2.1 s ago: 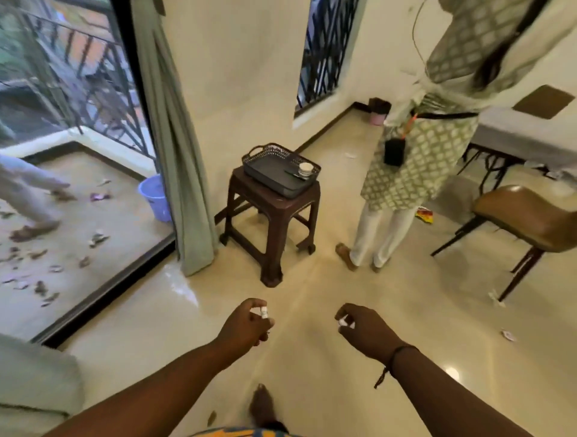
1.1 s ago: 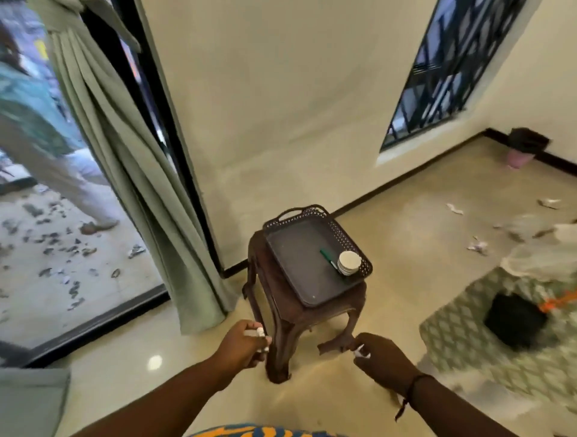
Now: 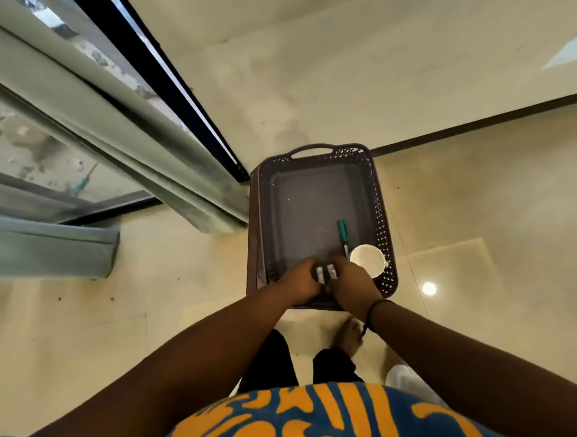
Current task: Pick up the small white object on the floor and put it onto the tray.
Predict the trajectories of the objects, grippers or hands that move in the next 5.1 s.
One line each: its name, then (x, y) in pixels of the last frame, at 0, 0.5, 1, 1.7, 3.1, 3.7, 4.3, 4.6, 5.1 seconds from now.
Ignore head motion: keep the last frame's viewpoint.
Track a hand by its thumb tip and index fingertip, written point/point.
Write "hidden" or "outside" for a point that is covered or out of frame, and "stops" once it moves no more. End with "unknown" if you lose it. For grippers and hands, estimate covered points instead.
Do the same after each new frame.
left hand: (328, 285)/(323, 266) (267, 317)/(264, 300) (31, 436)/(30, 411) outside outside outside outside outside outside
right hand: (330, 274)/(329, 271) (304, 286)/(302, 270) (123, 375)/(126, 352) outside outside outside outside outside outside

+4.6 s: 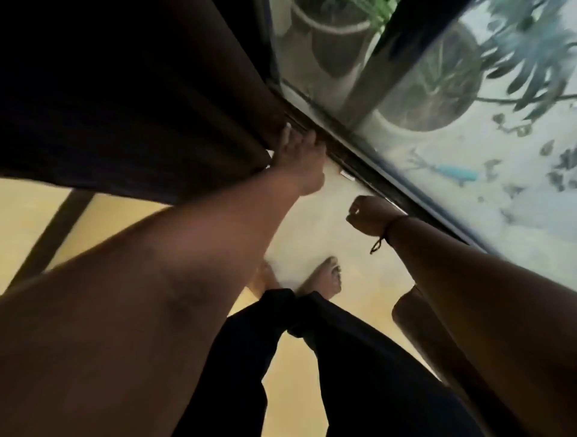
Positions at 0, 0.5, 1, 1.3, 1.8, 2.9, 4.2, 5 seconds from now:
small white battery: hidden (283, 130) (283, 130) (289, 130) hidden outside hidden outside
small white battery: (347, 175) (347, 175) (341, 179) (339, 196) (338, 211) hidden hidden outside
left hand: (318, 166)/(317, 144) (258, 174)/(248, 165) (278, 154)/(281, 137) (281, 146)/(288, 131) (284, 190)/(279, 185) (279, 430)/(284, 415) outside outside
right hand: (349, 216)/(354, 213) (349, 193)/(347, 182) (349, 178)/(347, 178) (344, 192)/(342, 190) (341, 211)/(345, 207) outside/(415, 392) outside outside

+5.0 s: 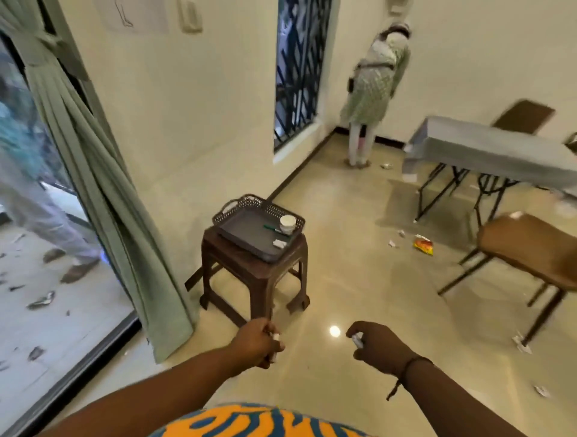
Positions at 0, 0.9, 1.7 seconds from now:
small white battery: (275, 343) (263, 226) (271, 234)
small white battery: (358, 341) (297, 227) (275, 235)
left hand: (282, 344)/(277, 336) (266, 227)/(260, 226) (274, 234)/(268, 237)
right hand: (357, 355)/(347, 338) (297, 226)/(291, 226) (273, 237)/(270, 236)

